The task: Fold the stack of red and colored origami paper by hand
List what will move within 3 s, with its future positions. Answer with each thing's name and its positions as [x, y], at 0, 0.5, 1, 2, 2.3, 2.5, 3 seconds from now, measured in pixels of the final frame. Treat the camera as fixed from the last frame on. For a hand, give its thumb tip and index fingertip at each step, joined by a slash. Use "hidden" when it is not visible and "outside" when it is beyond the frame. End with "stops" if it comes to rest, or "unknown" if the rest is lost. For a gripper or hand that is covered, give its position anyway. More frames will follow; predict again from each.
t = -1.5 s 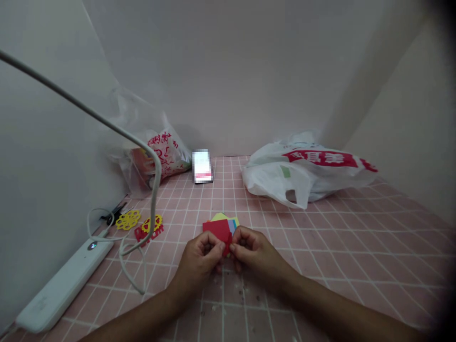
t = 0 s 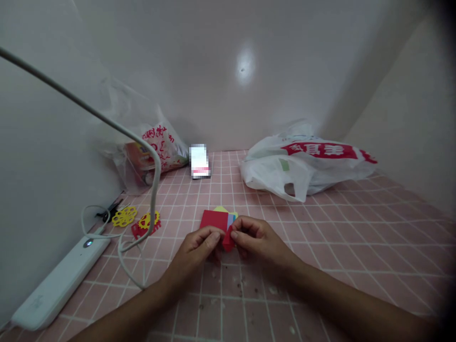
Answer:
small folded red origami paper: [228, 239] [225, 249] stops
right hand: [228, 233]/[235, 239] [227, 244]/[233, 249] [228, 246]/[233, 252] [226, 246]/[232, 251] [227, 247]/[233, 251] [227, 247]/[232, 252] [222, 243]/[229, 254]

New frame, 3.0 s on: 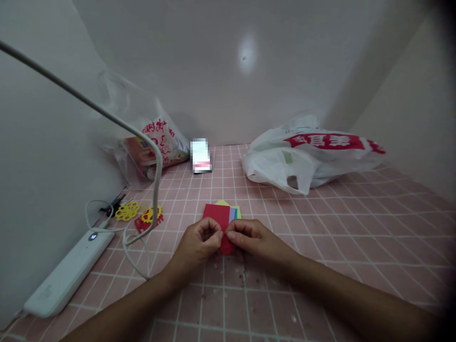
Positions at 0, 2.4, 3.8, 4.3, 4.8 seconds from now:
small folded red origami paper: [225, 244] [207, 228] [226, 230] [226, 232] [226, 234]
left hand: [225, 233]/[219, 237] [211, 225]/[213, 212] [226, 230]/[220, 228] [223, 229]/[225, 236] [224, 229]/[225, 236]
right hand: [224, 236]/[231, 246] [239, 241]/[229, 236] [225, 229]/[229, 237] stops

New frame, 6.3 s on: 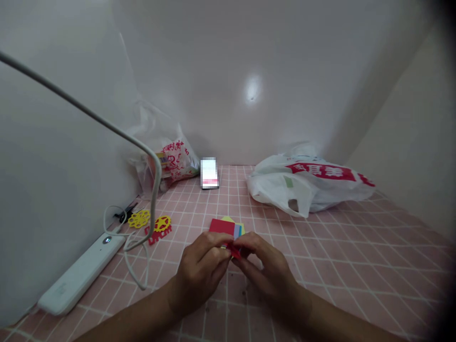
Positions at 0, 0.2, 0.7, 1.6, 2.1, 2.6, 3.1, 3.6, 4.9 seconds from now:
left hand: [227, 253]/[233, 258] [227, 254]/[233, 253] [232, 246]/[229, 248] [234, 250]/[233, 249] [231, 246]/[232, 247] [229, 242]/[228, 248] [229, 239]/[227, 246] [232, 244]/[228, 254] [234, 249]/[236, 255]
right hand: [237, 256]/[232, 250] [237, 257]/[233, 252] [234, 250]/[234, 249] [238, 248]/[234, 252] [236, 249]/[235, 252] [235, 248]/[235, 254] [231, 247]/[237, 257] [230, 249]/[237, 260] [236, 242]/[239, 249]

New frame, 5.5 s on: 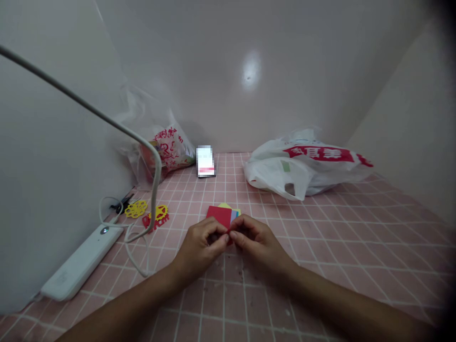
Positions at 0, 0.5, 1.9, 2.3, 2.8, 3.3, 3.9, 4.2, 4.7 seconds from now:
small folded red origami paper: [229, 237] [229, 240] [229, 244] [229, 244] [229, 241] [226, 242] [231, 241] [235, 246] [236, 243]
left hand: [228, 234]/[230, 242] [230, 232]/[227, 238] [230, 236]/[223, 239] [228, 235]/[224, 239] [228, 229]/[225, 238] [227, 229]/[223, 238] [233, 240]/[225, 246] [237, 246]/[229, 258] [234, 239]/[231, 249]
right hand: [230, 231]/[232, 235] [230, 231]/[232, 237] [227, 236]/[232, 246] [227, 236]/[233, 244] [229, 233]/[233, 242] [226, 236]/[234, 245] [230, 232]/[236, 245] [231, 230]/[240, 244] [234, 225]/[241, 242]

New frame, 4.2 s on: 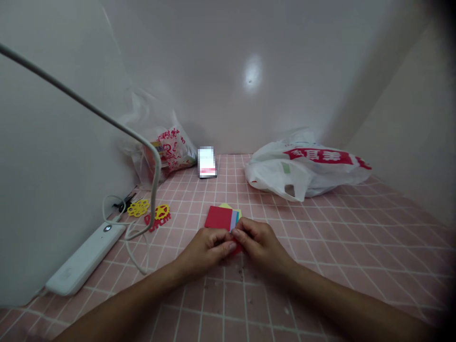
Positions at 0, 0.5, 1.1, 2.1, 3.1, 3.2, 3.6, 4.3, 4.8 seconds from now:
small folded red origami paper: [236, 245] [236, 241] [231, 238] [229, 227] [232, 236] [232, 237] [232, 238] [233, 241] [230, 238]
left hand: [238, 244]/[230, 256] [235, 238]/[231, 247] [238, 239]/[230, 251] [230, 231]/[225, 239] [232, 231]/[229, 232] [233, 231]/[230, 232] [232, 233]/[231, 234] [234, 237]/[232, 239] [232, 232]/[227, 234]

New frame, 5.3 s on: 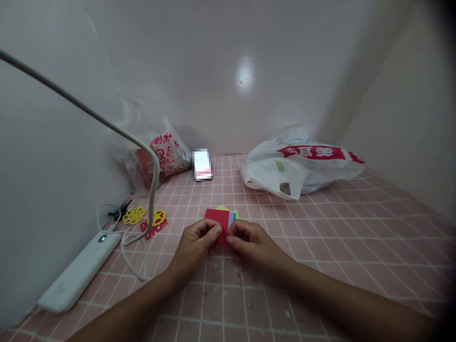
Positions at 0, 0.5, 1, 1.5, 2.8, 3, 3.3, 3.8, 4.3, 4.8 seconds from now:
right hand: [224, 238]/[233, 243] [223, 237]/[232, 244] [222, 237]/[228, 245] [224, 234]/[230, 243] [225, 234]/[231, 242] [228, 229]/[229, 240] [228, 228]/[229, 236] [230, 234]/[228, 238] stops

